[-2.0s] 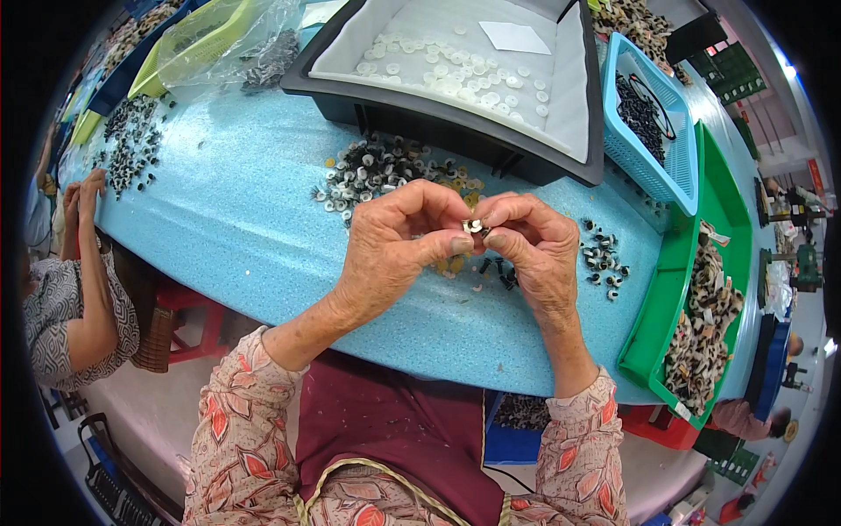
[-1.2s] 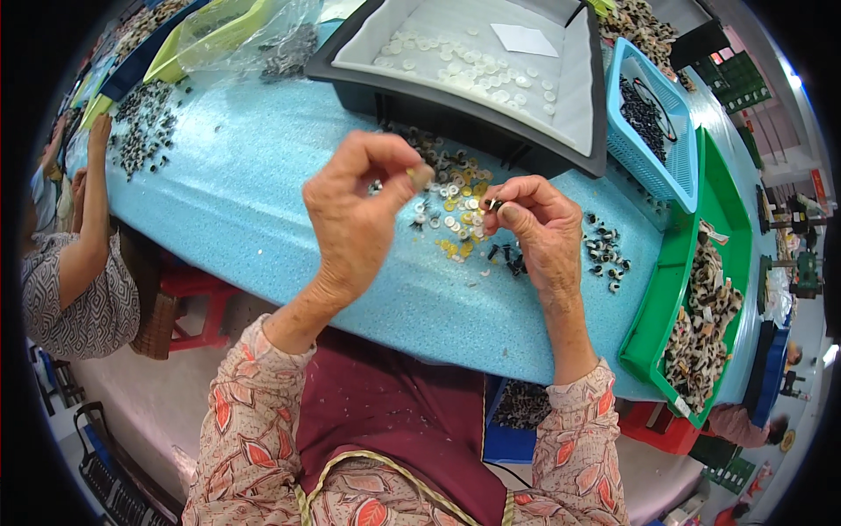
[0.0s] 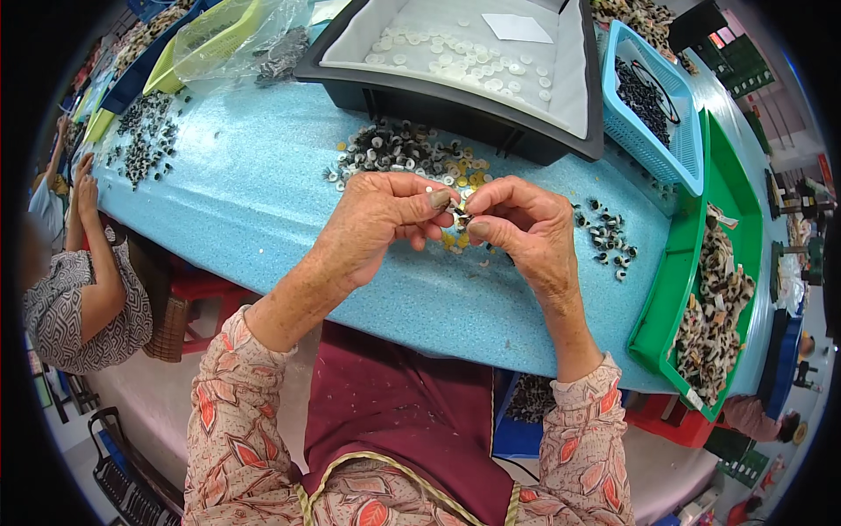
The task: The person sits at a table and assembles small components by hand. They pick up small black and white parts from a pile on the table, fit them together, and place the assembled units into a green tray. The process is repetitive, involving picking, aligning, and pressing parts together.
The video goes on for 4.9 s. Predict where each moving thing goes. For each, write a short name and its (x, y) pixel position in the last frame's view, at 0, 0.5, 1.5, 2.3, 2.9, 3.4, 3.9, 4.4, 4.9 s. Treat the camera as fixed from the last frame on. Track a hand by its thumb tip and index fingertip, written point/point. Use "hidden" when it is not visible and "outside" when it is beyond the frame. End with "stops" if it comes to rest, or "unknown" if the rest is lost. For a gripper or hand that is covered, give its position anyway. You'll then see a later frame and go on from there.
black plastic toy eye peg: hidden hidden hidden (495, 239) (482, 191) (466, 195) (469, 194) (468, 198) (471, 202)
left hand: (441, 194)/(451, 200) (459, 204)/(458, 212) (437, 162)/(434, 159) (445, 201)/(453, 193) (439, 214)/(445, 201) (452, 192)/(453, 184) (459, 195)/(456, 188) (460, 197)/(459, 192) (464, 197)/(463, 191)
right hand: (471, 226)/(471, 211) (470, 222)/(462, 193) (534, 201)/(525, 193) (498, 240)/(496, 231) (488, 194)/(494, 188) (474, 202)/(471, 191) (476, 200)/(474, 190) (475, 204)/(473, 192) (478, 209)/(475, 196)

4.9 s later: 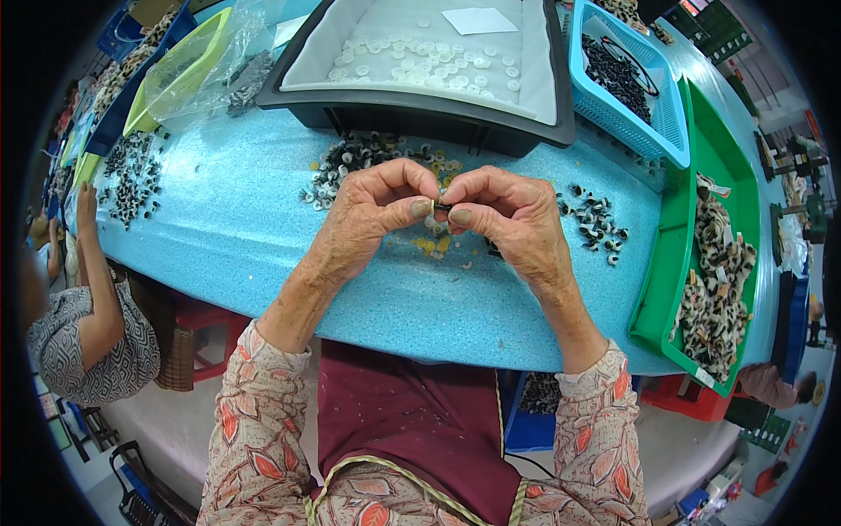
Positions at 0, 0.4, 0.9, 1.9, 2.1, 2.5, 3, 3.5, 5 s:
black plastic toy eye peg: (443, 206) (437, 197) (433, 197) (434, 210) (432, 206) (435, 201) (443, 196) (435, 200) (471, 176)
left hand: (434, 203)/(434, 195) (431, 196)/(430, 190) (431, 205)/(432, 190) (434, 222)/(430, 202) (430, 216)/(426, 196) (428, 203)/(427, 194) (410, 181)/(408, 170) (424, 200)/(427, 187) (405, 198)/(405, 188)
right hand: (451, 212)/(447, 199) (445, 206)/(447, 195) (439, 206)/(444, 182) (439, 224)/(435, 201) (438, 218)/(433, 198) (442, 212)/(442, 199) (449, 206)/(451, 193) (436, 205)/(439, 191) (472, 180)/(472, 175)

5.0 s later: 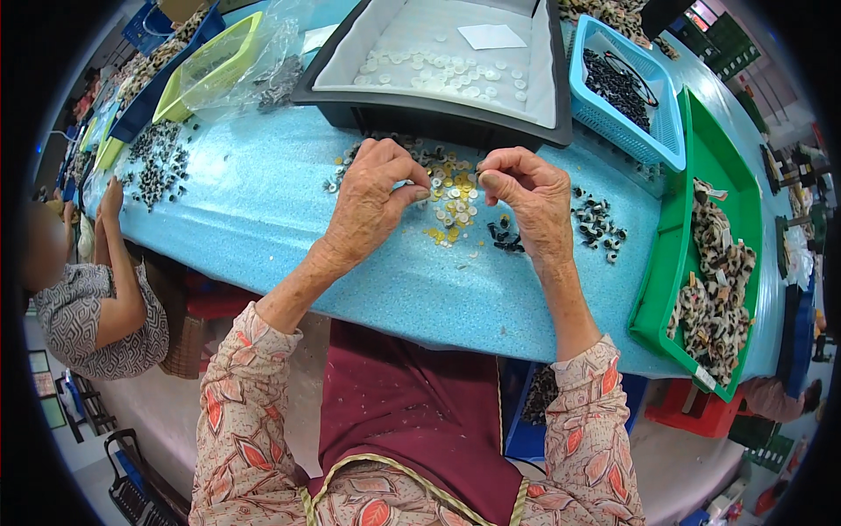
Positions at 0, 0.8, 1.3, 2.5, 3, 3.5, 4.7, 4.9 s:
black plastic toy eye peg: (478, 172) hidden hidden hidden (515, 161) (518, 163) hidden hidden
left hand: (419, 193)/(419, 183) (456, 179)/(453, 172) (457, 183)/(455, 176) (433, 153)/(432, 137) (431, 148)/(426, 128) (430, 151)/(424, 131) (431, 154)/(430, 144) (435, 160)/(434, 153)
right hand: (480, 176)/(480, 172) (472, 186)/(473, 181) (469, 189)/(470, 185) (492, 168)/(487, 165) (516, 162)/(511, 162) (530, 157)/(515, 156) (537, 254)/(534, 239) (535, 241)/(535, 228)

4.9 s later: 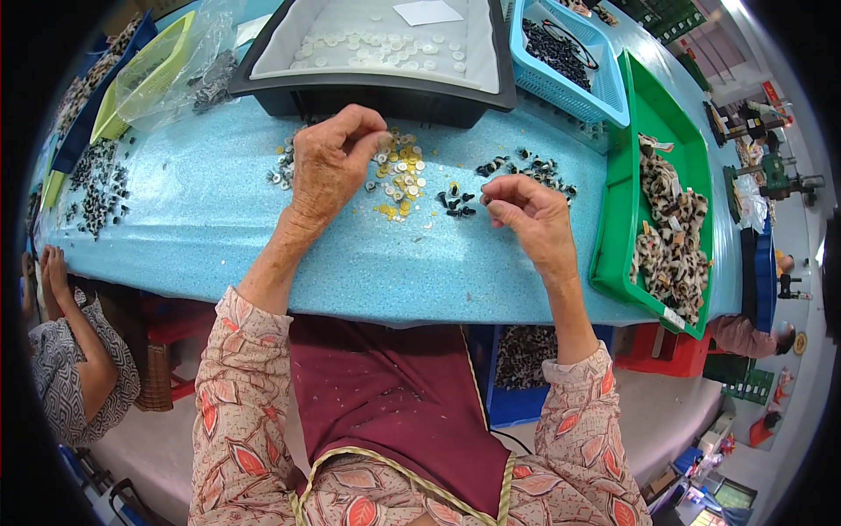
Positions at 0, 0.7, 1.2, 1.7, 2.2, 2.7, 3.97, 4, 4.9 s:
black plastic toy eye peg: (485, 199) (466, 180) (463, 171) (429, 133) (413, 128) (411, 131) (429, 139) (429, 138) (413, 157)
left hand: (380, 136)/(379, 130) (392, 149)/(391, 142) (395, 151)/(392, 144) (394, 153)/(392, 144) (394, 153)/(390, 143) (394, 153)/(391, 143) (383, 192)/(384, 181) (382, 187)/(382, 177) (396, 148)/(404, 155)
right hand: (489, 206)/(487, 194) (473, 183)/(470, 172) (467, 174)/(467, 163) (438, 137)/(437, 122) (419, 136)/(418, 121) (417, 139)/(418, 125) (435, 137)/(431, 139) (434, 138)/(431, 140) (422, 152)/(418, 152)

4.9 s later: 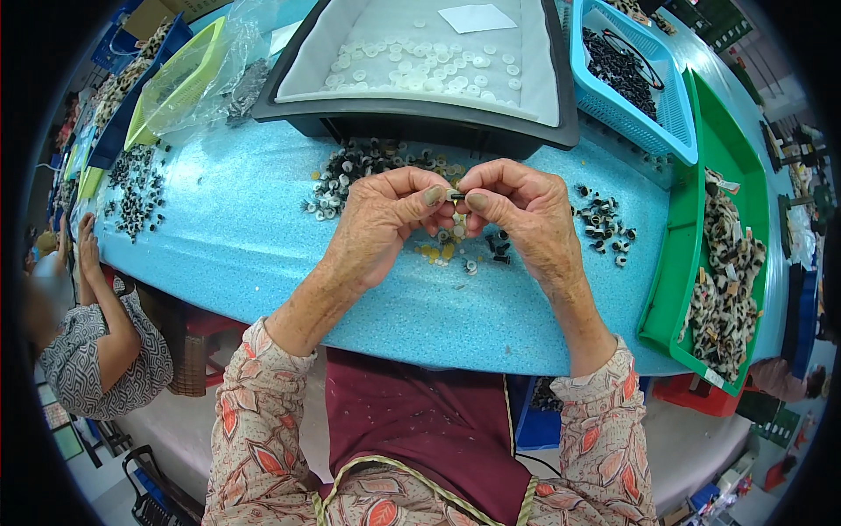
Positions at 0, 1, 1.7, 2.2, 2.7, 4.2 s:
left hand: (438, 186)/(448, 191) (435, 181)/(440, 190) (435, 178)/(443, 187) (439, 188)/(443, 189) (450, 214)/(444, 198) (437, 191)/(441, 181)
right hand: (468, 192)/(464, 190) (463, 192)/(466, 187) (456, 200)/(458, 192) (460, 200)/(461, 193) (470, 211)/(470, 202) (456, 209)/(457, 186)

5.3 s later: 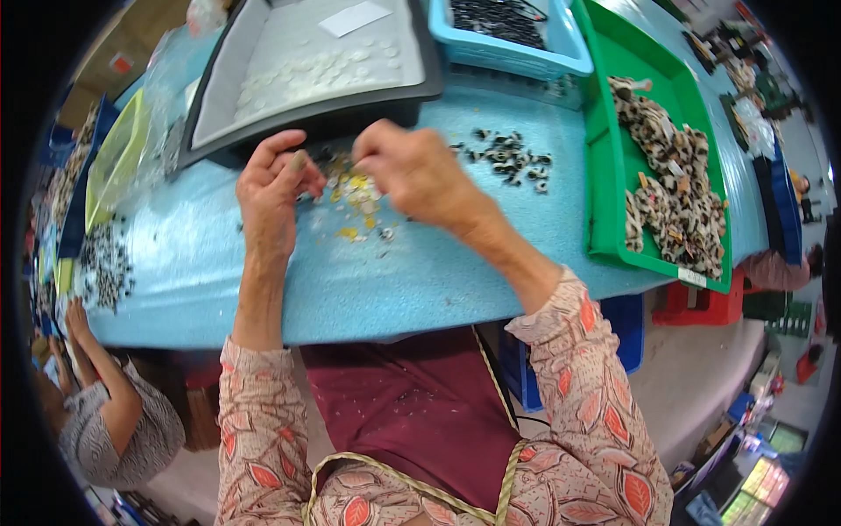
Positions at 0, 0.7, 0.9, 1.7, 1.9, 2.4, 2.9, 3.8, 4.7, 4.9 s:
black plastic toy eye peg: hidden (416, 218) (415, 218) (387, 141) (389, 140) (392, 139) (395, 137) (373, 176) (393, 154) (401, 150)
small yellow disc: hidden hidden hidden hidden hidden hidden (353, 179) (366, 177) (389, 153) (398, 149)
left hand: (302, 153)/(303, 135) (336, 170)/(336, 165) (358, 191)/(354, 183) (363, 206)/(366, 196) (363, 198)/(369, 185) (408, 193)/(412, 188) (354, 180)/(348, 172) (360, 179)/(345, 165) (323, 179)/(313, 159) (348, 215)/(345, 203)
right hand: (366, 161)/(369, 162) (437, 206)/(433, 195) (428, 221)/(424, 211) (397, 143)/(397, 137) (411, 120)/(411, 114) (420, 123)/(422, 125) (400, 141)/(394, 130) (380, 182)/(377, 171) (400, 160)/(395, 148) (406, 155)/(402, 144)

